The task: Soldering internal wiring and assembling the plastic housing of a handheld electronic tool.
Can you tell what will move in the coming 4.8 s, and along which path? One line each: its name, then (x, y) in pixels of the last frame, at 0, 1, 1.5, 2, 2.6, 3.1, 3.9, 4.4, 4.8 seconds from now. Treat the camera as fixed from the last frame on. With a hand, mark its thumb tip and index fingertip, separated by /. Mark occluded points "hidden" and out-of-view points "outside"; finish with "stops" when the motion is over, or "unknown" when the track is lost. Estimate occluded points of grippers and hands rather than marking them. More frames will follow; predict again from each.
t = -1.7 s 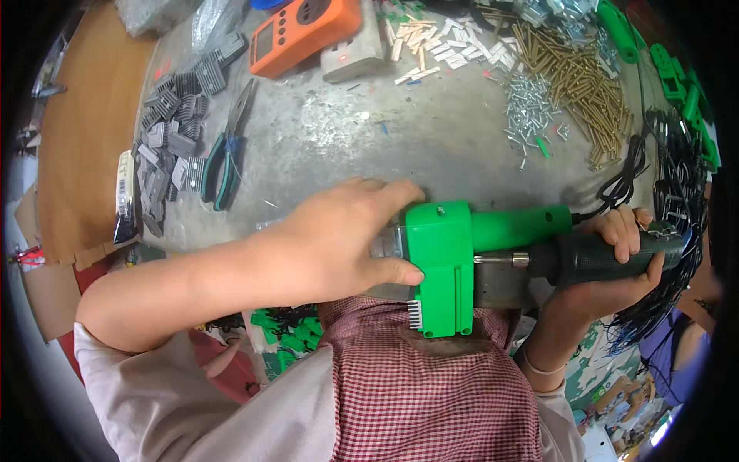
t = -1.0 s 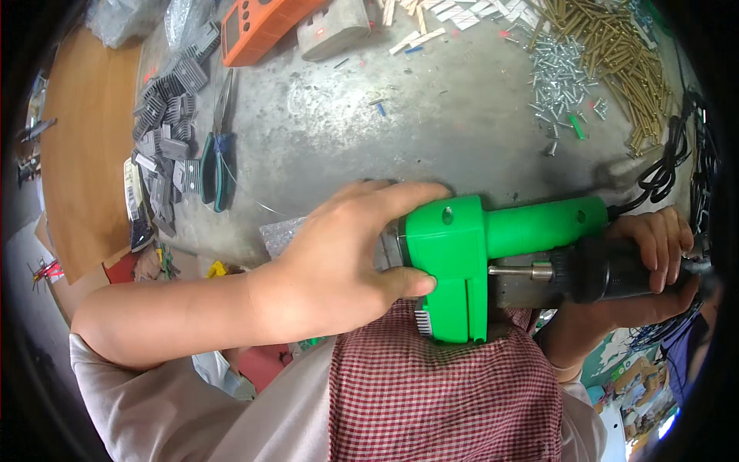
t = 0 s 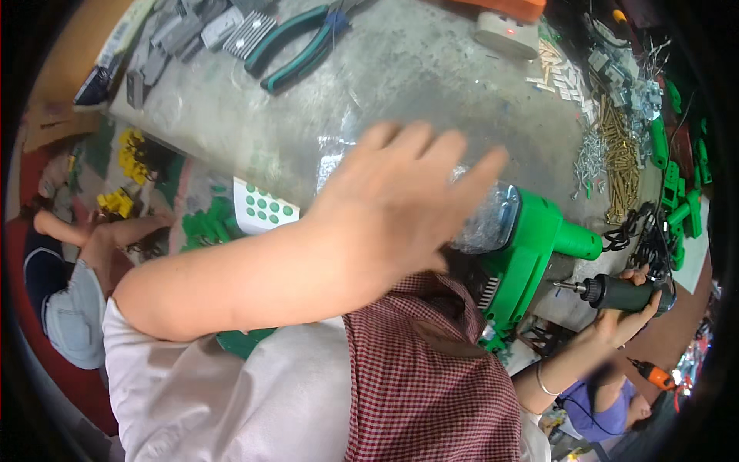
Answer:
assembled green tool with metal plate and cord: (529, 237) (535, 212) (538, 225) (538, 225) (538, 225) (538, 225) (538, 225) (538, 225) (542, 231)
black electric screwdriver: (620, 293) (633, 281) stops
teal-handled needle-nose pliers: (321, 29) (321, 29) (352, 23) (284, 91) (580, 341) (580, 311) (593, 272) stops
white sheet of green dot stickers: (266, 208) (266, 208) (266, 208) (266, 208) (266, 208) (285, 200) (279, 207) (269, 221) (269, 221)
left hand: (446, 244)/(498, 167) (426, 184)/(479, 136) (342, 70)/(341, 42) (300, 126)/(269, 81) (236, 185)/(222, 156) (276, 228)/(278, 198) (292, 232)/(288, 211) (246, 172)/(244, 164) (531, 217)/(577, 198)
right hand: (652, 289)/(643, 266) (634, 310)/(643, 304) (621, 303)/(628, 293) (510, 344)/(542, 291) (575, 344)/(620, 327) (569, 321)/(594, 308) (313, 224)/(317, 223) (524, 256)/(530, 257) (577, 287)/(602, 272)

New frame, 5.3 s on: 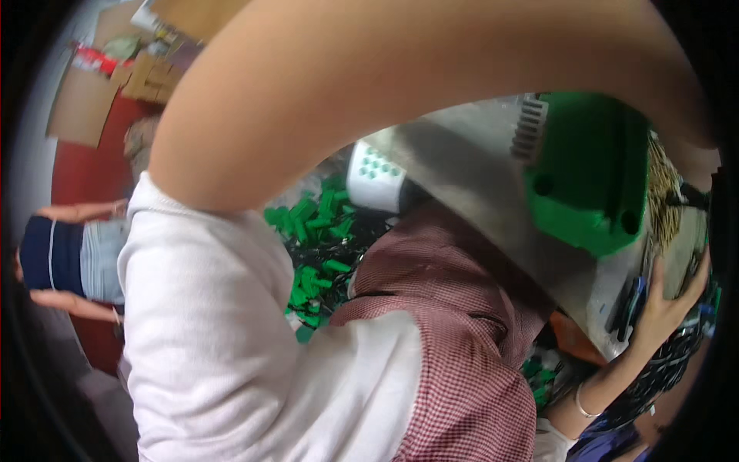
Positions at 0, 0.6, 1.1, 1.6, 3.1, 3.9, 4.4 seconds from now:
assembled green tool with metal plate and cord: (583, 162) (329, 226) (305, 238) hidden hidden hidden hidden
flat black gasket: hidden hidden hidden hidden hidden (627, 235) (605, 227)
left hand: (627, 165)/(641, 140) (374, 235)/(383, 205) (329, 260)/(327, 250) (237, 105)/(234, 95) (536, 241)/(537, 206) (517, 232)/(576, 182) (536, 238)/(592, 189)
right hand: (668, 257)/(699, 246) (565, 191)/(539, 152) (430, 245)/(407, 214) (467, 248)/(453, 211) (624, 132)/(624, 122) (616, 264)/(625, 250) (588, 259)/(600, 259)

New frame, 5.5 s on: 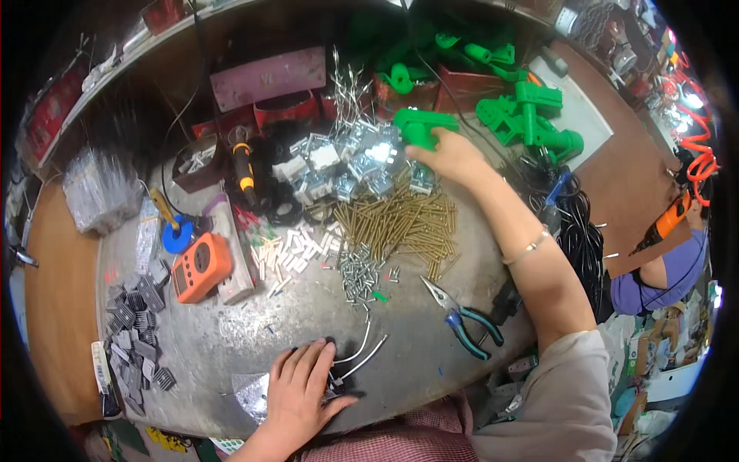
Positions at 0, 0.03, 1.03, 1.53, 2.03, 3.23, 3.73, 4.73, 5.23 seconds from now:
bubble-wrapped heating plate with white wires: (283, 390) (282, 390) (297, 384) stops
green plastic housing half with handle: (418, 125) (419, 124) (319, 408) (354, 227) (254, 352) (237, 373) (231, 379) (285, 378) (277, 367)
green plastic housing cover half: (418, 134) (419, 133) (365, 419) (400, 173) (439, 209) stops
long brass screw: hidden hidden hidden hidden hidden (438, 299) (415, 315) (338, 363) (299, 378)
left hand: (350, 401)/(326, 351) (351, 402)/(324, 350) (237, 404)/(296, 307) (299, 340)/(291, 230) (267, 382)/(284, 344) (252, 403)/(267, 364) (236, 403)/(252, 356) (306, 376)/(277, 346) (312, 382)/(277, 341)
right hand: (420, 150)/(436, 137) (419, 149)/(435, 137) (399, 429)/(377, 383) (431, 249)/(412, 205) (513, 205)/(516, 207) (446, 308)/(451, 304) (407, 287)/(397, 282) (337, 342)/(333, 328) (311, 379)/(313, 351)

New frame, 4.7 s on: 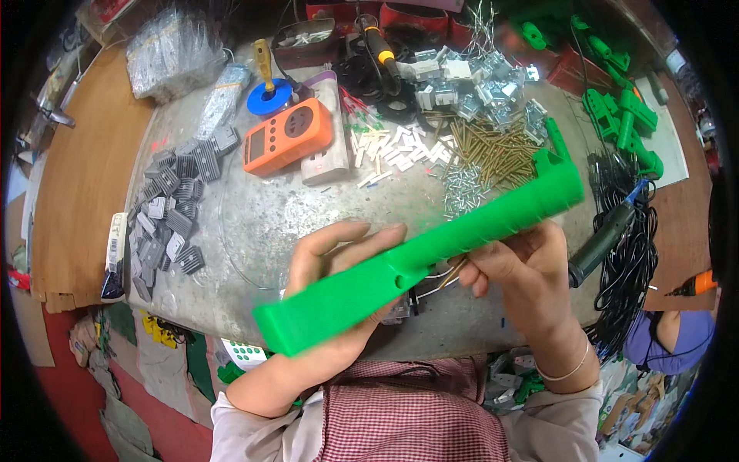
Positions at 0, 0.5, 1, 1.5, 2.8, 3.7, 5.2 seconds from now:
black electric screwdriver: (603, 240) (603, 240) (603, 240) (603, 240) (646, 233) (561, 254) (547, 292)
bubble-wrapped heating plate with white wires: (395, 310) (395, 310) (367, 304) (349, 300) (342, 297) (339, 297) (329, 304)
flat black gasket: hidden hidden hidden (410, 296) hidden hidden (389, 307)
green plastic housing half with handle: (387, 277) (368, 263) (367, 257) (437, 269) (429, 274) (426, 275) (419, 281)
long brass screw: (453, 274) (430, 275) (456, 293) (468, 302) (443, 314) stops
left hand: (401, 283)/(377, 237) (392, 294)/(370, 235) (397, 342)/(407, 273) (413, 328)/(406, 258) (412, 321)/(458, 263) (418, 332)/(446, 254) (394, 333)/(392, 279)
right hand: (465, 247)/(456, 232) (436, 282)/(478, 237) (477, 267)/(452, 225) (476, 302)/(474, 268) (696, 214)/(670, 163) (613, 247)/(586, 225) (617, 275)/(596, 254)

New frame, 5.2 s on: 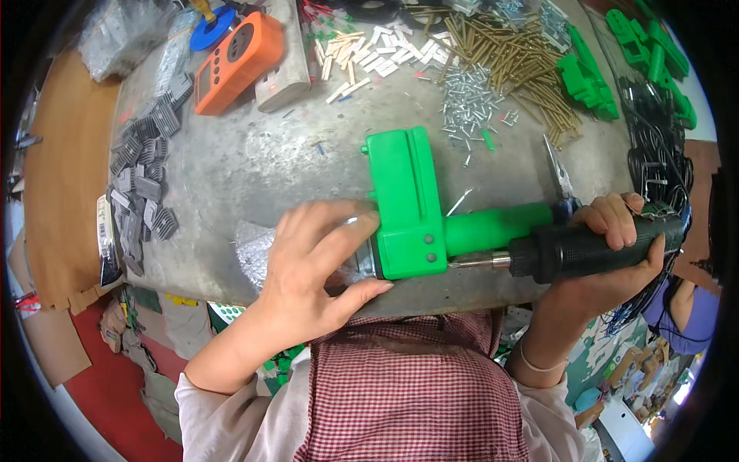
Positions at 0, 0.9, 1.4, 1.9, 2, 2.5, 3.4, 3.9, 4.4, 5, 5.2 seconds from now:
black electric screwdriver: (583, 248) (589, 253) (579, 256) (576, 253) (575, 253) (581, 261) (677, 232) (624, 157) stops
bubble-wrapped heating plate with white wires: (306, 254) (303, 255) (300, 260) (305, 261) (307, 257) (312, 258) (325, 251) (313, 304) (297, 255) stops
flat black gasket: (375, 255) (376, 256) (366, 260) (377, 264) (386, 264) (393, 256) (407, 241) (380, 314) (375, 281) (370, 249) (370, 249)
green plastic housing half with handle: (413, 219) (413, 219) (403, 220) (412, 223) (420, 220) (434, 222) (446, 217) (447, 289) (410, 252) stops
orange plug-in power meter: (238, 61) (238, 61) (238, 61) (238, 61) (238, 61) (238, 61) (238, 61) (238, 61) (238, 61) (216, 70) (213, 64)
off-white power strip: (285, 67) (285, 67) (285, 67) (285, 67) (285, 67) (285, 67) (285, 67) (285, 67) (285, 67) (261, 40) (261, 34)
left hand: (384, 287)/(375, 219) (390, 288)/(374, 218) (387, 288)/(370, 215) (393, 291)/(372, 220) (397, 288)/(379, 219) (407, 294)/(385, 220) (383, 290)/(376, 209) (334, 341)/(357, 245) (372, 292)/(370, 201) (274, 129)/(287, 99) (267, 126)/(278, 99)
right hand: (661, 237)/(641, 203) (660, 249)/(641, 214) (659, 250)/(639, 219) (652, 248)/(634, 220) (649, 248)/(633, 222) (650, 260)/(639, 238) (704, 222)/(696, 184) (556, 286)/(590, 254) (393, 52)/(391, 43) (386, 46)/(392, 40) (339, 71)/(341, 53)

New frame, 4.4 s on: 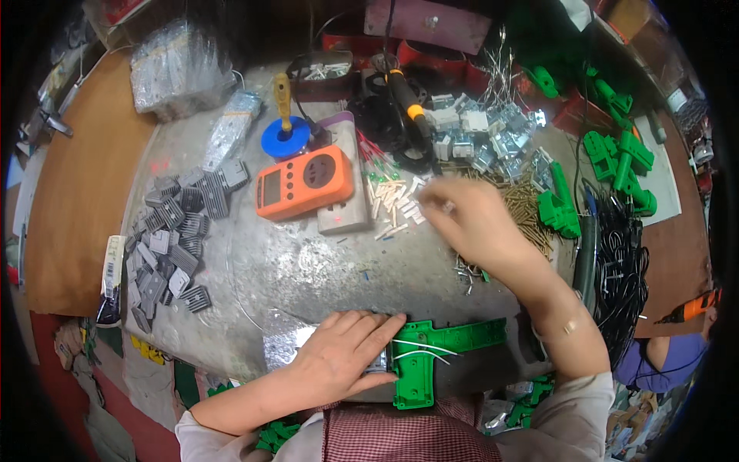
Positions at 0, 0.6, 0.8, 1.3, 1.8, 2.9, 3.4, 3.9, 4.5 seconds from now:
flat black gasket: (399, 372) (391, 349) (391, 349) (391, 349) hidden hidden hidden hidden hidden
green plastic housing half with handle: (420, 352) (419, 355) (419, 355) (419, 355) (420, 350) (436, 358) (438, 349) (431, 356) (430, 361)
orange plug-in power meter: (305, 182) (285, 179) (281, 171) (277, 180) stops
off-white power strip: (344, 194) (328, 166) (328, 159) (312, 198) stops
indicator light with red and black wires: hidden hidden (373, 184) (444, 246) (492, 320) (461, 359) (437, 351) (486, 326) hidden
left hand: (394, 380)/(401, 316) (326, 247)/(341, 224) (319, 241)/(331, 221) (356, 284)/(366, 251) (399, 365)/(389, 352) (415, 369)/(413, 319) (416, 374)/(413, 321) (409, 369)/(411, 319) (415, 374)/(414, 323)
right hand: (431, 207)/(430, 199) (422, 196)/(426, 190) (383, 208)/(385, 193) (430, 282)/(423, 259) (467, 335)/(471, 325) (445, 358)/(441, 350) (439, 361)/(441, 353) (462, 336)/(460, 322) (448, 364)/(432, 343)

